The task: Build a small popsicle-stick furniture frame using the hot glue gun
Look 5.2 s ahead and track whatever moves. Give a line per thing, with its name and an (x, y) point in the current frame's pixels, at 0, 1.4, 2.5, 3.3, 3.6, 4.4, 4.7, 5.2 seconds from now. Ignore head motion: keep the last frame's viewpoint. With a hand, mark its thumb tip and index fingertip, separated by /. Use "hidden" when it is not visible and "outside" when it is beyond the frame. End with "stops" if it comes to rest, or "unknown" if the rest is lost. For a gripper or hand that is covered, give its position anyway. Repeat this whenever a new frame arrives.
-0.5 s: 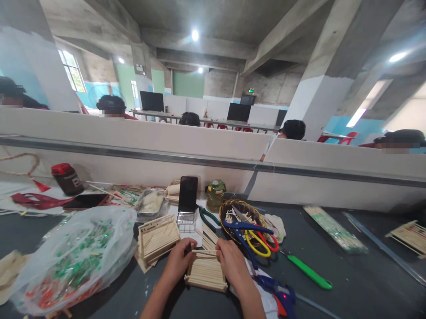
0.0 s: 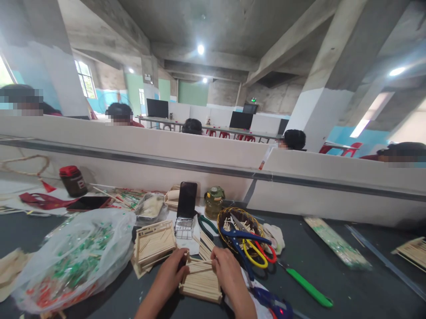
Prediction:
left hand: (184, 270)/(190, 253) (189, 261)/(189, 261) (188, 262)/(189, 260) (189, 262)/(189, 259) (188, 261)/(189, 257) (188, 263)/(188, 259) (188, 263)/(188, 259) (188, 263)/(187, 264)

